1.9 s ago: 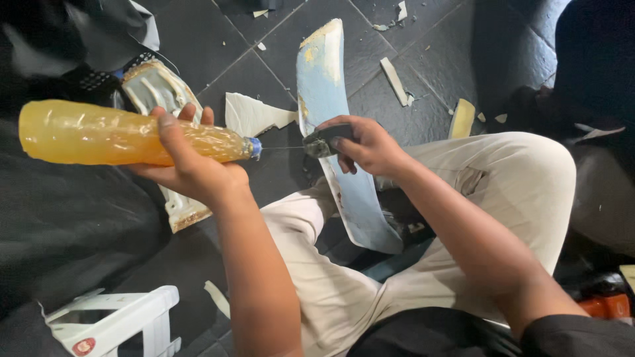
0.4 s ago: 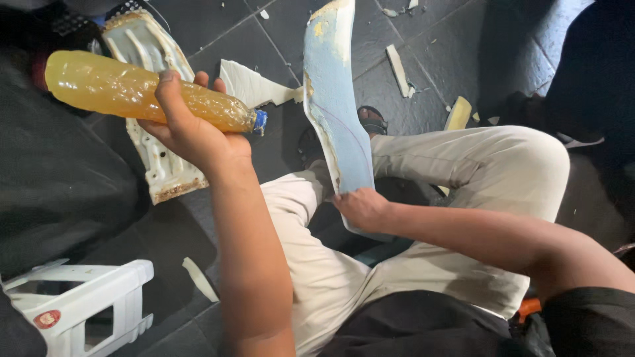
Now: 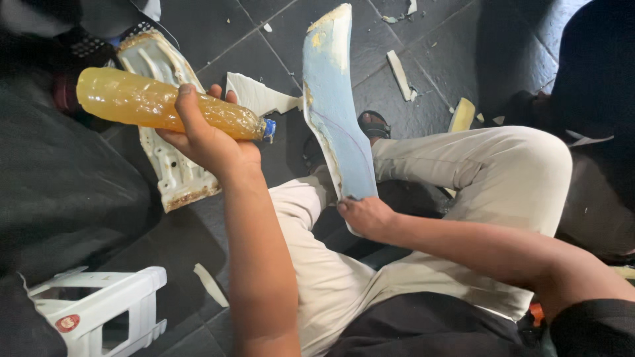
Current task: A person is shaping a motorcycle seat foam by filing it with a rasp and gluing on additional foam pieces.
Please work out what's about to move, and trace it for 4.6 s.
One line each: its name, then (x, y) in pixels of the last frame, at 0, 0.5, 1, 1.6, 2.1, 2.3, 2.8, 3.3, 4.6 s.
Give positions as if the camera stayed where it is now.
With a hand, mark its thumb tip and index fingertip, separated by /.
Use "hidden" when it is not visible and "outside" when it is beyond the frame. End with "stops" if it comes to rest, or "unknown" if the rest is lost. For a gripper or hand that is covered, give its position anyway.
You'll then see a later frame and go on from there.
plastic bottle of yellow glue: (169, 106) (195, 101) (145, 109) (142, 115) (148, 117) (146, 116) (155, 119) (154, 113) (170, 116)
flat black glue spreader: (347, 201) (322, 141) (342, 165) (346, 169) (342, 144) (353, 197) (309, 146) (349, 163) (356, 211)
left hand: (189, 90)/(164, 106) (219, 90)/(171, 101) (175, 99)/(139, 112) (168, 104)/(137, 111) (171, 107)/(138, 114) (169, 105)/(137, 112) (192, 110)/(129, 127) (193, 107)/(141, 117) (190, 105)/(159, 111)
right hand: (351, 214)/(341, 206) (324, 154)/(316, 152) (349, 180)/(338, 174) (345, 188)/(337, 183) (345, 163)/(334, 154) (357, 208)/(347, 203) (315, 158)/(316, 159) (365, 179)/(343, 177) (358, 226)/(348, 217)

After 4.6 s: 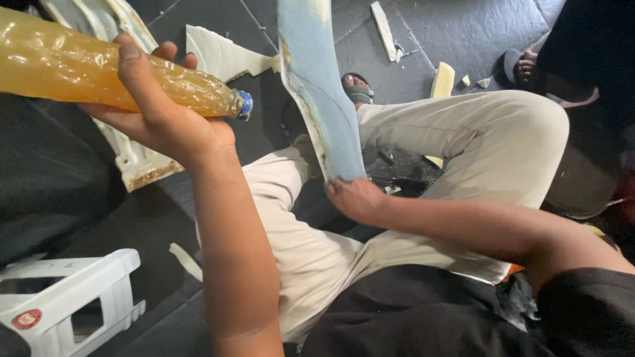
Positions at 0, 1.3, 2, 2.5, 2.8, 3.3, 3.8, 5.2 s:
plastic bottle of yellow glue: (104, 75) (118, 73) (126, 88) (121, 83) (126, 87) (87, 75) (104, 77) (86, 81)
flat black glue spreader: (338, 182) (320, 125) (325, 147) (331, 162) (318, 134) (325, 162) (307, 98) (317, 138)
left hand: (129, 60)/(89, 69) (140, 60)/(81, 67) (122, 72)/(60, 80) (120, 71)/(67, 77) (120, 80)/(69, 83) (119, 63)/(75, 70) (132, 62)/(91, 70) (149, 77)/(72, 90)
right hand: (341, 198)/(330, 189) (323, 152)/(319, 146) (333, 167)/(324, 164) (339, 183)/(325, 179) (334, 157)/(317, 150) (338, 184)/(324, 175) (312, 124)/(305, 125) (335, 151)/(311, 143)

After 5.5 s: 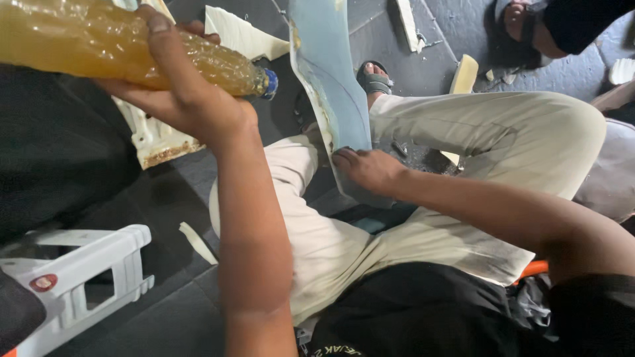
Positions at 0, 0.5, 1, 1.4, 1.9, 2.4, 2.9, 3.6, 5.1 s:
plastic bottle of yellow glue: (127, 48) (133, 50) (131, 46) (133, 52) (117, 48) (117, 60) (140, 60) (137, 58) (122, 55)
flat black glue spreader: (344, 154) (344, 157) (344, 172) (345, 181) (312, 109) (328, 161) (352, 192) (351, 208) hidden
left hand: (162, 37)/(91, 46) (159, 38)/(91, 45) (157, 36)/(91, 46) (156, 39)/(93, 44) (156, 44)/(103, 44) (138, 47)/(86, 60) (140, 45)/(83, 51) (145, 40)/(91, 47) (146, 41)/(105, 49)
right hand: (358, 175)/(339, 167) (354, 185)/(337, 174) (347, 199)/(339, 191) (355, 207)/(356, 206) (324, 129)/(312, 122) (355, 167)/(324, 165) (360, 214)/(359, 211) (364, 226)/(362, 223) (341, 193)/(343, 193)

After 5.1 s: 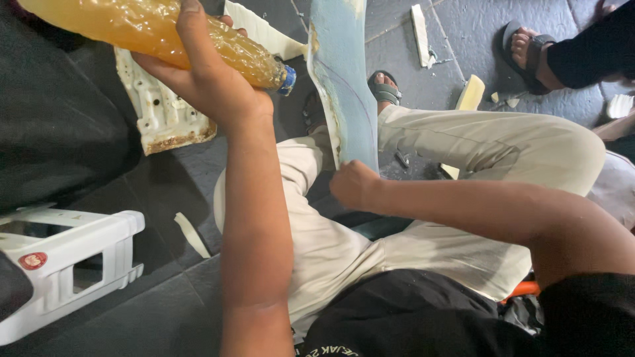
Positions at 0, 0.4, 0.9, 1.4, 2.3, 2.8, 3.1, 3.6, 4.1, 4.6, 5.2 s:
plastic bottle of yellow glue: (157, 32) (161, 36) (156, 32) (165, 21) (149, 30) (159, 35) (161, 26) (178, 25) (155, 19) (164, 26) (172, 29)
flat black glue spreader: hidden (339, 152) (335, 167) (343, 95) (320, 90) (351, 192) (344, 170) (331, 107) (344, 160) (339, 172) (344, 186)
left hand: (185, 19)/(137, 25) (187, 20)/(140, 26) (189, 21)/(150, 24) (216, 23)/(134, 31) (183, 17)/(136, 27) (187, 19)/(137, 28) (194, 16)/(146, 25) (212, 18)/(152, 17) (203, 17)/(134, 21) (208, 17)/(141, 22) (204, 22)/(141, 26)
right hand: (343, 195)/(345, 195) (347, 179)/(340, 176) (351, 183)/(334, 180) (353, 117)/(354, 118) (334, 97)/(331, 107) (357, 212)/(346, 203) (349, 197)/(332, 184) (336, 126)/(337, 131) (350, 180)/(335, 172) (341, 198)/(326, 186) (344, 202)/(334, 193)

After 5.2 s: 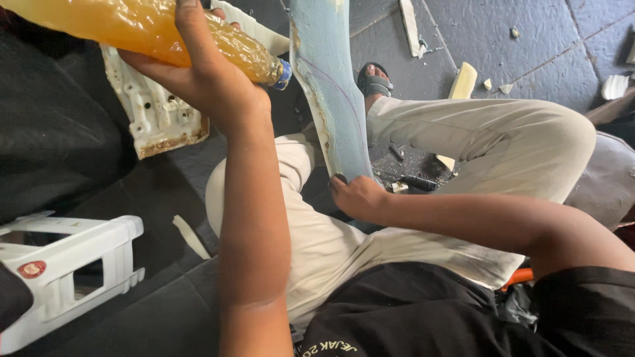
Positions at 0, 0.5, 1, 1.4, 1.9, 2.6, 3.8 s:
plastic bottle of yellow glue: (151, 26) (163, 35) (166, 38) (140, 34) (148, 25) (155, 23) (90, 48)
flat black glue spreader: (339, 179) (334, 158) (349, 193) (407, 212) (420, 256) (362, 145) (294, 53)
left hand: (181, 16)/(120, 24) (188, 18)/(127, 21) (178, 18)/(128, 24) (164, 23)/(134, 28) (181, 16)/(142, 28) (183, 20)/(142, 33) (123, 32)/(84, 48)
right hand: (341, 195)/(330, 187) (337, 178)/(337, 188) (360, 197)/(355, 200) (425, 222)/(405, 211) (470, 243)/(451, 251) (382, 175)/(358, 151) (312, 57)/(294, 69)

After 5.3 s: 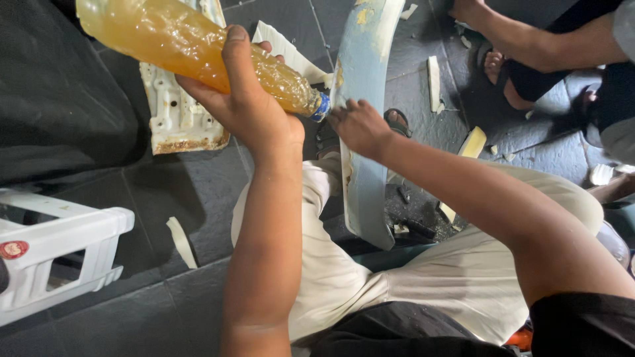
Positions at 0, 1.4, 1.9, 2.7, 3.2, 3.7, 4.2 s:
plastic bottle of yellow glue: (198, 54) (246, 57) (209, 57) (195, 71) (206, 74) (208, 75) (212, 72)
flat black glue spreader: (337, 113) (369, 139) (367, 148) (344, 162) (356, 169) (355, 192) (352, 204)
left hand: (234, 44)/(189, 46) (282, 58)/(229, 46) (254, 58)/(188, 56) (220, 58)/(157, 58) (215, 62)/(160, 63) (212, 67)/(157, 63) (223, 63)/(170, 59)
right hand: (343, 134)/(335, 128) (373, 148)/(363, 141) (373, 160)/(358, 142) (342, 188)/(347, 165) (375, 184)/(355, 174) (360, 216)/(346, 205) (372, 214)/(349, 211)

